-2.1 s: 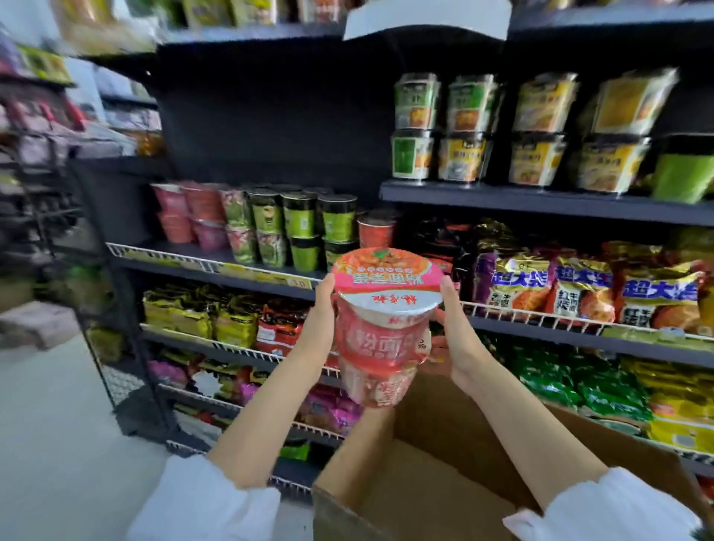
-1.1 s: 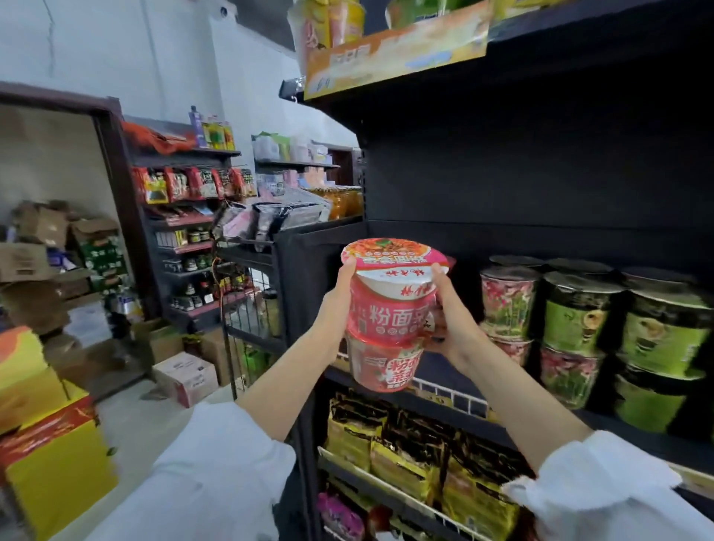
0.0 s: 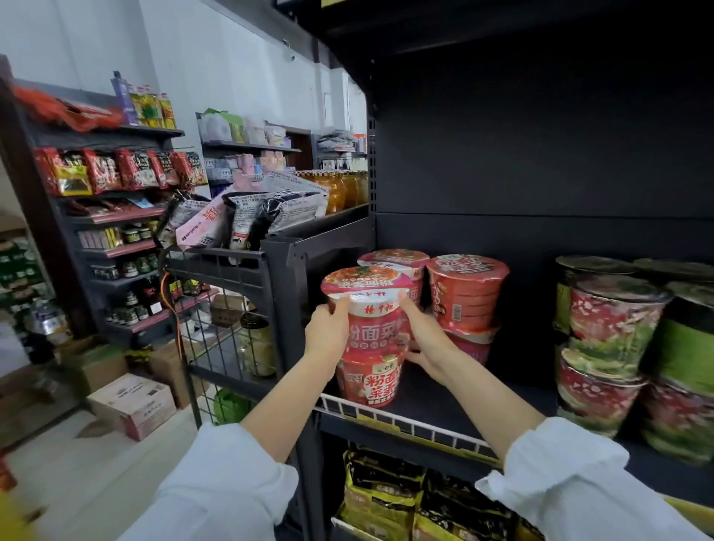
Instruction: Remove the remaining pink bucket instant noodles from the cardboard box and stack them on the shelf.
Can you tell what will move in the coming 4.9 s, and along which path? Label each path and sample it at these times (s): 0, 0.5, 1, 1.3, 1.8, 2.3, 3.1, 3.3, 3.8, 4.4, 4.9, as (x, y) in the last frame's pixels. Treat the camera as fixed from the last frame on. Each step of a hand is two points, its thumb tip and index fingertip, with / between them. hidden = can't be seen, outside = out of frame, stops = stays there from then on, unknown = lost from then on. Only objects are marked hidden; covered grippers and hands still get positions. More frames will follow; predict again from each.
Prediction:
pink noodle bucket with white-edged lid: (369, 309) (351, 305) stops
red noodle bucket: (370, 378) (356, 368) stops
left hand: (346, 289)/(340, 306) (571, 422)/(572, 411) unknown
right hand: (397, 293)/(389, 303) (627, 431)/(597, 426) unknown

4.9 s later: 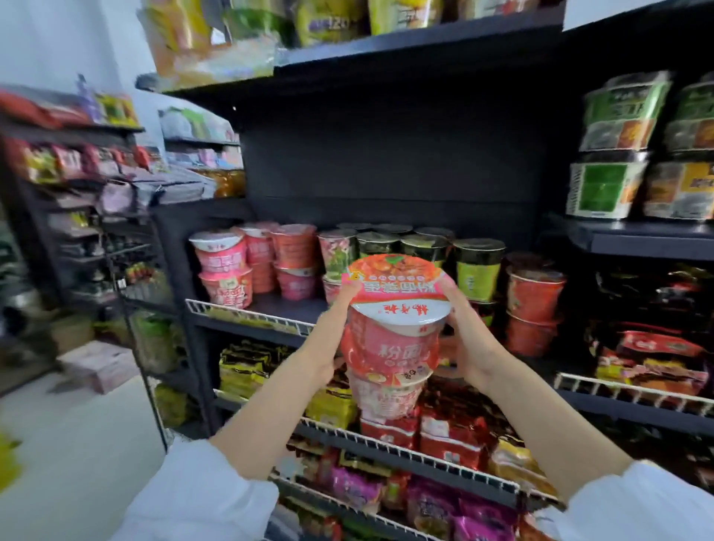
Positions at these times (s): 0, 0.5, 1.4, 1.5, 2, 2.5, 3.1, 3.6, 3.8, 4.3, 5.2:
pink noodle bucket with white-edged lid: (396, 313) (277, 240) (256, 242) stops
red noodle bucket: (387, 392) (271, 283) (226, 248) stops
left hand: (363, 282)/(374, 301) (254, 218)/(269, 232) (231, 275)/(244, 266) (226, 277)/(241, 266) (232, 271)/(241, 267) (253, 278)/(260, 268) (242, 278)/(253, 272) (236, 280)/(247, 277) stops
right hand: (439, 281)/(415, 305) (295, 221)/(297, 237) (249, 278)/(244, 272) (254, 293)/(251, 285) (266, 276)/(268, 271) (269, 274)/(273, 268) (255, 259)/(257, 259) (245, 261)/(246, 264) (252, 264)/(254, 262) (260, 263)/(260, 262) (264, 262)/(263, 265)

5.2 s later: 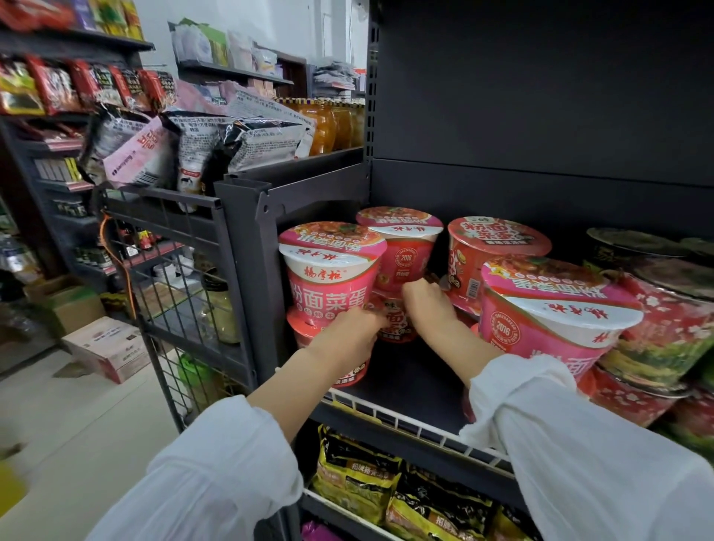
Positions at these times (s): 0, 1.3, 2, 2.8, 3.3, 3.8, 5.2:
pink noodle bucket with white-edged lid: (331, 271) (331, 271) (330, 276) (355, 288) stops
red noodle bucket: (329, 350) (329, 350) (341, 353) (360, 364) (338, 348) stops
red noodle bucket: (395, 318) (410, 319) stops
pink noodle bucket with white-edged lid: (464, 316) (464, 316) (464, 316) (464, 316) (464, 316) (467, 330) hidden
left hand: (363, 330)/(384, 323) (374, 322)/(388, 315) (323, 343)/(317, 326) (333, 351)/(318, 340) (424, 331)/(432, 317) (452, 304)/(458, 286) unknown
right hand: (419, 296)/(409, 296) (413, 237)/(404, 232) (346, 268)/(331, 248) (358, 288)/(356, 256) (467, 265)/(453, 244) (495, 243)/(498, 236) (497, 252)/(494, 249)

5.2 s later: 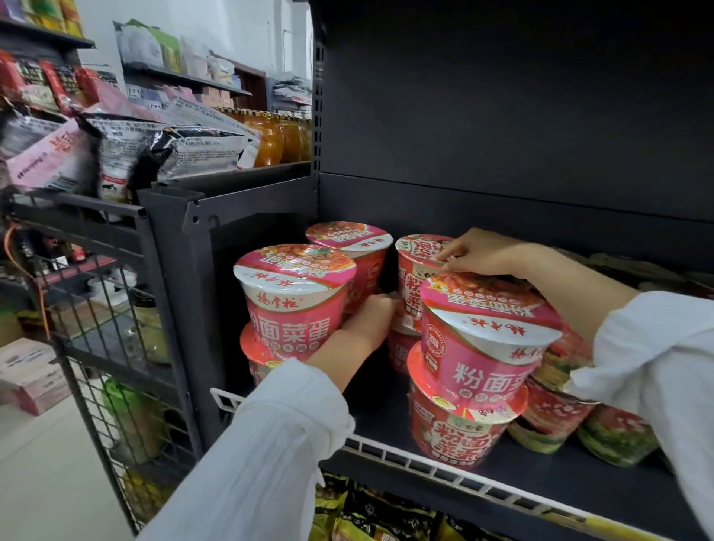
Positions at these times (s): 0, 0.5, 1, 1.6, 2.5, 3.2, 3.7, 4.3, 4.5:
pink noodle bucket with white-edged lid: (486, 338) (486, 338) (486, 338) (480, 359) (412, 334) (420, 328) stops
red noodle bucket: (462, 419) (462, 419) (462, 419) (461, 433) (406, 414) (406, 408) stops
red noodle bucket: (426, 277) (422, 274) (423, 272) (439, 260) stops
pink noodle bucket with white-edged lid: hidden (410, 345) (412, 343) (408, 323) stops
pink floral noodle cup: (567, 351) (567, 351) (567, 351) (567, 351) (567, 351) (567, 351) (586, 339) (547, 343) (544, 344)
pink floral noodle cup: (549, 416) (549, 416) (549, 416) (549, 416) (549, 416) (549, 416) (558, 420) (515, 429) (514, 430)
right hand: (433, 265)/(432, 263) (430, 264)/(426, 257) (422, 260)/(426, 263) (436, 312)/(450, 313) (391, 331)/(418, 280) (500, 361)/(492, 316) (615, 340)/(616, 279) (573, 331)/(561, 290) (585, 337)/(568, 305)

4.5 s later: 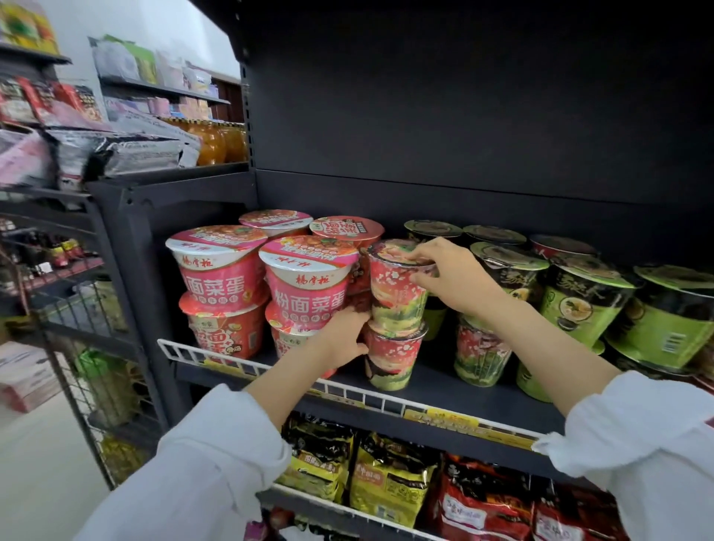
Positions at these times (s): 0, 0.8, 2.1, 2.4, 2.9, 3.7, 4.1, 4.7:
pink floral noodle cup: (398, 286) (387, 288) stops
pink floral noodle cup: (393, 358) (380, 360) (368, 349) stops
green and black noodle cup: (432, 231) (432, 231) (432, 231) (433, 254) (428, 251) (433, 261) stops
green and black noodle cup: (434, 319) (434, 319) (434, 319) (440, 302) (446, 305) (442, 322) (445, 328) (436, 330)
left hand: (367, 345)/(366, 314) (373, 337)/(371, 324) (449, 319)/(450, 298) (434, 299)/(429, 281) (430, 329)/(434, 315) (430, 298)/(435, 298) (429, 299)/(433, 301) (418, 302)/(425, 300)
right hand: (408, 272)/(405, 253) (377, 277)/(409, 257) (467, 240)/(451, 229) (452, 233)/(444, 222) (443, 242)/(428, 226) (450, 251)/(434, 237) (444, 251)/(431, 230) (452, 253)/(439, 236)

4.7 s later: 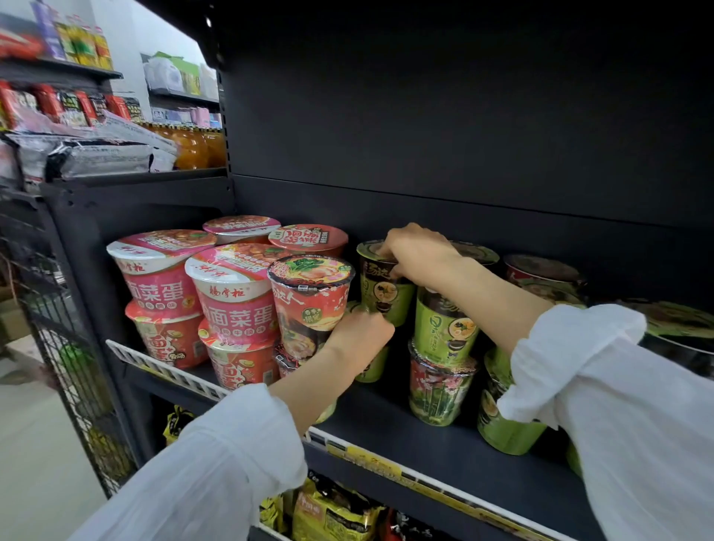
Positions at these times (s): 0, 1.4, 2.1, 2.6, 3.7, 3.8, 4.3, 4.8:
green and black noodle cup: (385, 281) (363, 281) stops
green and black noodle cup: (373, 357) (365, 345) (361, 345) (361, 345) (361, 345) (361, 345) hidden hidden
green and black noodle cup: (447, 323) (447, 323) (447, 323) (451, 318) (411, 350) (410, 350) (392, 346) (379, 347)
pink floral noodle cup: (440, 389) (440, 389) (440, 389) (439, 390) (401, 422) (401, 423) (378, 416) (379, 415)
left hand: (358, 324)/(371, 321) (342, 375)/(352, 364) (388, 340)/(390, 329) (407, 400)/(418, 381) (363, 416)/(376, 399) (334, 427)/(363, 417) (355, 392)/(362, 370) (378, 409)/(367, 394)
right hand: (396, 271)/(386, 251) (381, 269)/(365, 254) (394, 273)/(387, 246) (433, 300)/(441, 283) (395, 338)/(407, 293) (392, 337)/(404, 294) (383, 333)/(392, 291) (367, 336)/(384, 282)

